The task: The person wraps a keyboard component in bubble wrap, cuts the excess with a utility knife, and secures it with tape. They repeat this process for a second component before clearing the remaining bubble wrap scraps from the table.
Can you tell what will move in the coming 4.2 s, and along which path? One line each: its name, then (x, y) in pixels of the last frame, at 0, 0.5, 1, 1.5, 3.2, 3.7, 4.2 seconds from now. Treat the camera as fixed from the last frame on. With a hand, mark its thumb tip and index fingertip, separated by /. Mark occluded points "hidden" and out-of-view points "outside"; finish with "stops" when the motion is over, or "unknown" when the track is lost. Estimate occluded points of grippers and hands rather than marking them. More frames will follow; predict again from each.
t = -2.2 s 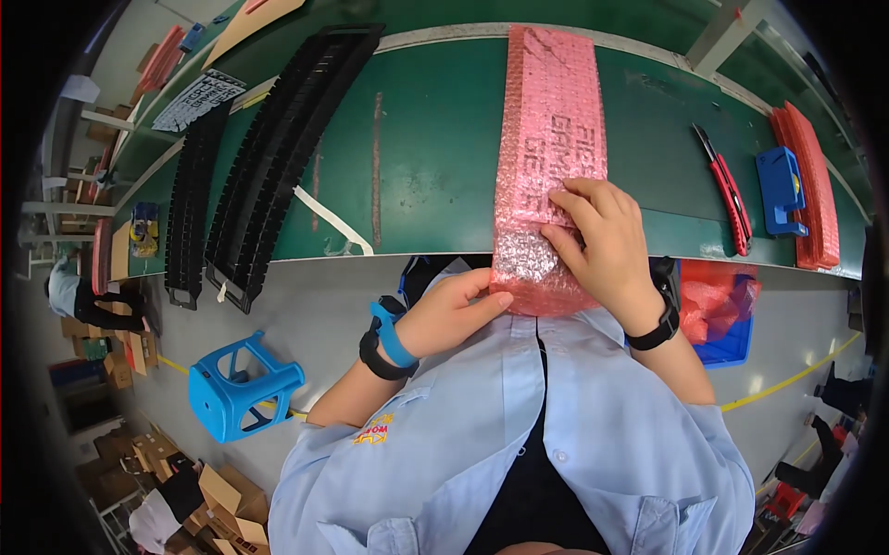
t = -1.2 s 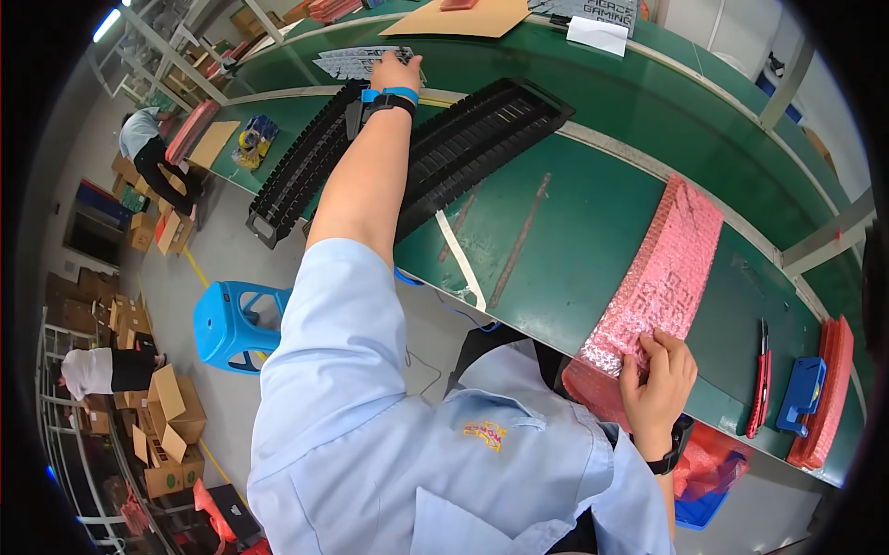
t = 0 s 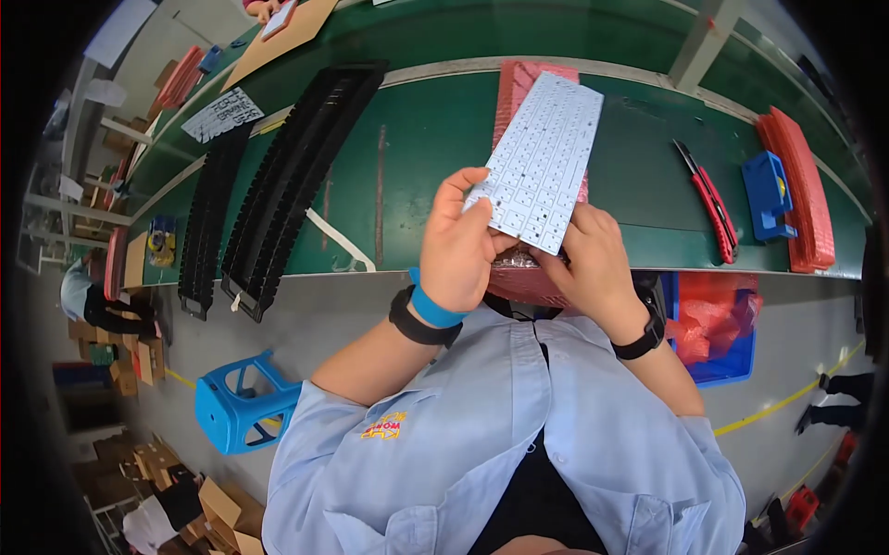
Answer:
pink bubble wrap strip with wrapped bundle: (535, 180) (541, 198) (543, 198) (542, 190) (570, 75) (553, 111) (558, 123)
left hand: (478, 198)/(478, 166) (520, 223)/(512, 186) (518, 241)/(523, 194) (518, 249)/(531, 214) (610, 229)/(594, 181) (521, 230)/(488, 218) (535, 290)/(529, 274)
right hand: (547, 248)/(547, 221) (555, 244)/(558, 218) (556, 243)/(584, 236) (601, 136)/(621, 137) unknown

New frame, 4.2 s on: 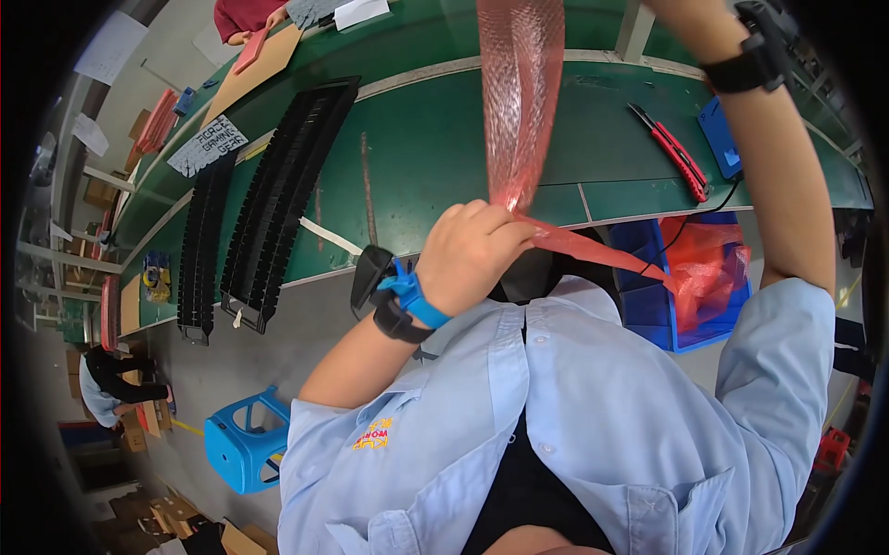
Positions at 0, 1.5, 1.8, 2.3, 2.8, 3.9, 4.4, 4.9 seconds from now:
pink bubble wrap strip with wrapped bundle: (521, 90) (537, 164) (530, 161) (538, 153) (539, 151) (528, 115) (531, 111) (534, 111)
white keyboard circuit board: (207, 146) (207, 146) (207, 146) (207, 146) (207, 146) (207, 146) (198, 157) (194, 108)
left hand: (527, 256)/(520, 241) (531, 310)/(534, 297) (531, 295)/(536, 301) (525, 292)/(530, 300) (504, 291)/(530, 298) (261, 90)/(210, 109) (240, 135)/(234, 141) (226, 117)/(213, 121)
right hand: outside (560, 101)/(557, 90) (568, 105)/(565, 91) (544, 166)/(546, 143) (550, 173)/(555, 155) (542, 188)/(539, 161) stops

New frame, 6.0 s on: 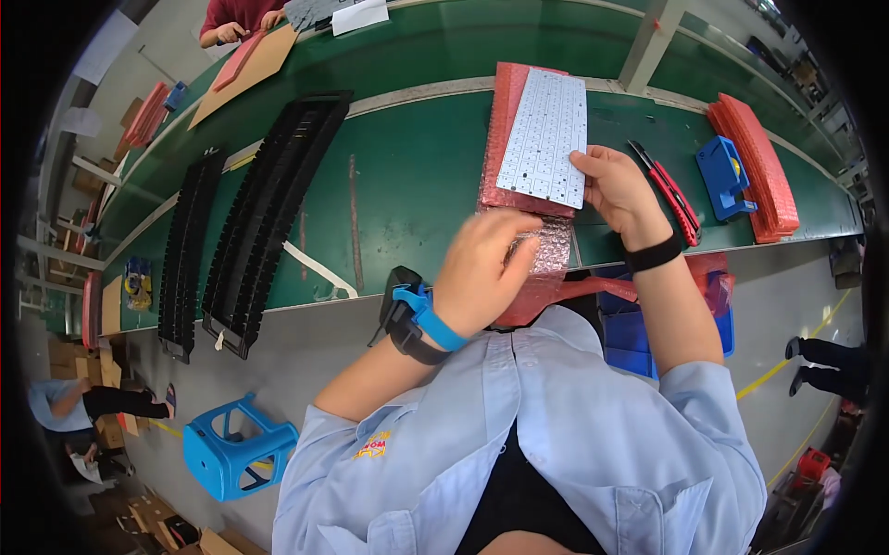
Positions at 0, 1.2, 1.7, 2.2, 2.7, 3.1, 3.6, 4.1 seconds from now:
pink bubble wrap strip with wrapped bundle: (521, 160) (532, 165) (542, 159) (513, 156) (528, 162) (541, 172) (517, 184) (500, 203)
white keyboard circuit board: (546, 137) (534, 139) (540, 113) (513, 85) hidden hidden hidden hidden
left hand: (539, 253)/(533, 215) (538, 258)/(533, 213) (532, 253)/(531, 217) (550, 293)/(554, 258) (564, 308)/(589, 293) (555, 305)/(553, 291) (513, 305)/(518, 314) (492, 299)/(504, 301)
right hand: (569, 150)/(559, 153) (548, 64)/(559, 66) outside outside (582, 126)/(590, 110) (594, 171)/(600, 159) (581, 200)/(585, 191) (534, 264)/(523, 241)

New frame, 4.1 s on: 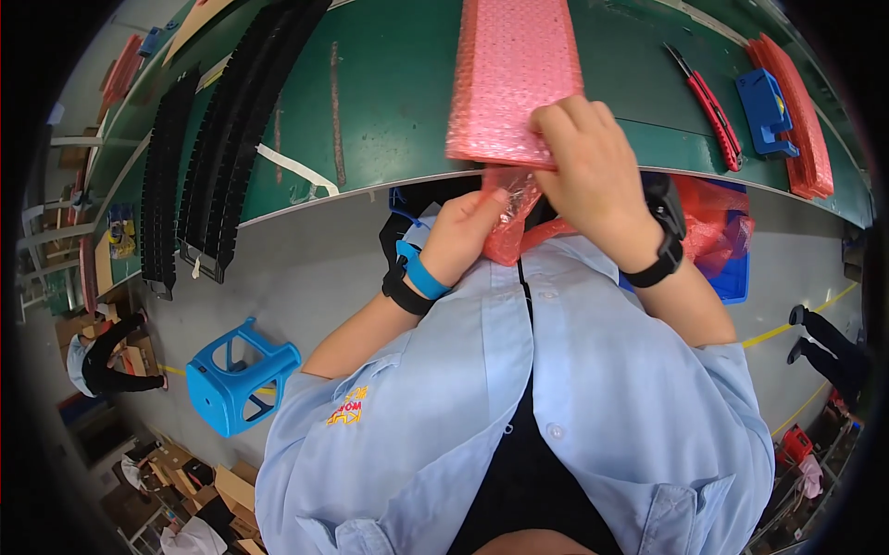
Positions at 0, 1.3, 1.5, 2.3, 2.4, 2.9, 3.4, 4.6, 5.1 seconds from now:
pink bubble wrap strip with wrapped bundle: (514, 86) (513, 99) (510, 104) (510, 114) (504, 113) (489, 106) (481, 93) (470, 99) (471, 100)
left hand: (501, 197)/(516, 201) (474, 168)/(507, 174) (469, 161)/(499, 169) (517, 189)/(517, 189) (514, 183)/(514, 187) (529, 189)/(532, 194) (524, 196)/(521, 193) (500, 193)/(497, 183) (482, 182)/(486, 178)
right hand: (554, 158)/(543, 127) (521, 219)/(520, 193) (554, 230)/(559, 204) (540, 226)/(539, 207) (575, 222)/(562, 208) (599, 202)/(611, 182) (556, 232)/(554, 231) (671, 223)/(678, 216) (604, 214)/(602, 214)

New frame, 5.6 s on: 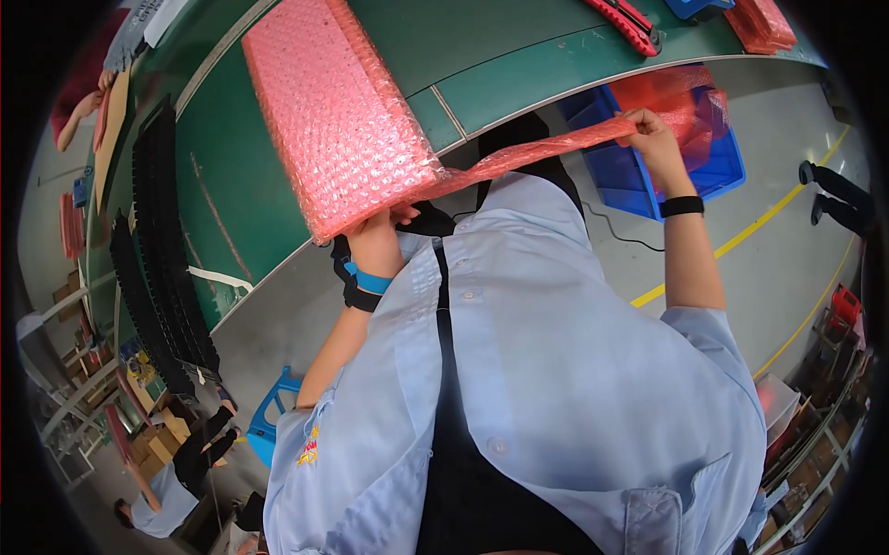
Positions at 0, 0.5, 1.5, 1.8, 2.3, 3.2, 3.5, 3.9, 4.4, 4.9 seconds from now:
pink bubble wrap strip with wrapped bundle: (340, 118) (338, 120) (343, 115) (345, 119) (341, 123) (340, 119) (333, 122) (330, 119) (330, 118) (319, 125)
left hand: (377, 190)/(394, 187) (419, 193)/(417, 180) (406, 213)/(398, 181) (420, 205)/(410, 176) (413, 187)/(432, 191) (423, 202)/(430, 193) (385, 221)/(390, 205) (379, 201)/(383, 184) (390, 203)/(392, 186) (383, 199)/(392, 188)
right hand: (619, 128)/(621, 127) (619, 142)/(622, 138) (677, 107)/(677, 124) (669, 144)/(682, 161) (727, 98)/(699, 78) (570, 164)/(596, 134) (588, 183)/(608, 160) (719, 115)/(700, 104) (672, 124)/(682, 119) (731, 153)/(725, 154)

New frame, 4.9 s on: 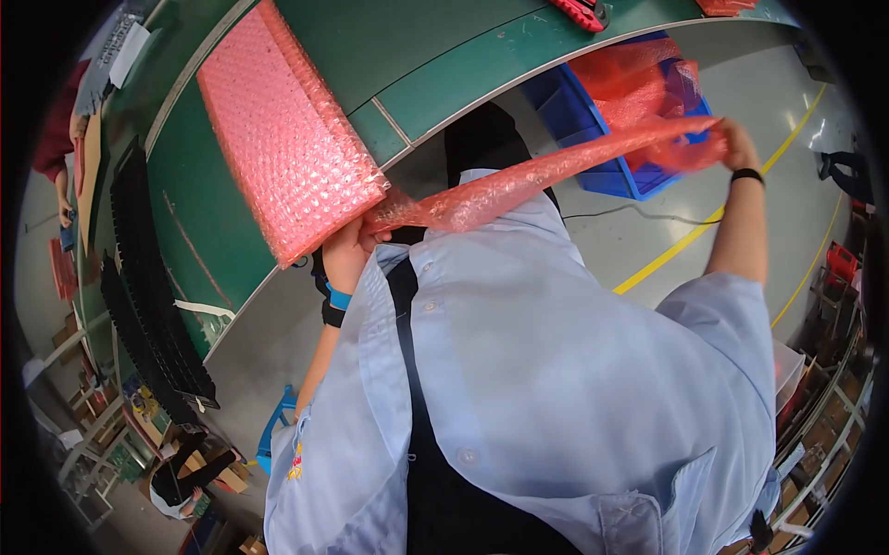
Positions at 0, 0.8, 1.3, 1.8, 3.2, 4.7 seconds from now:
left hand: (355, 207)/(363, 196) (374, 201)/(379, 190) (352, 198)/(356, 187) (367, 204)/(366, 186) (383, 207)/(384, 195) (382, 204)/(384, 194)
right hand: (713, 131)/(707, 132) (568, 162)/(570, 143) (731, 126)/(731, 121) unknown

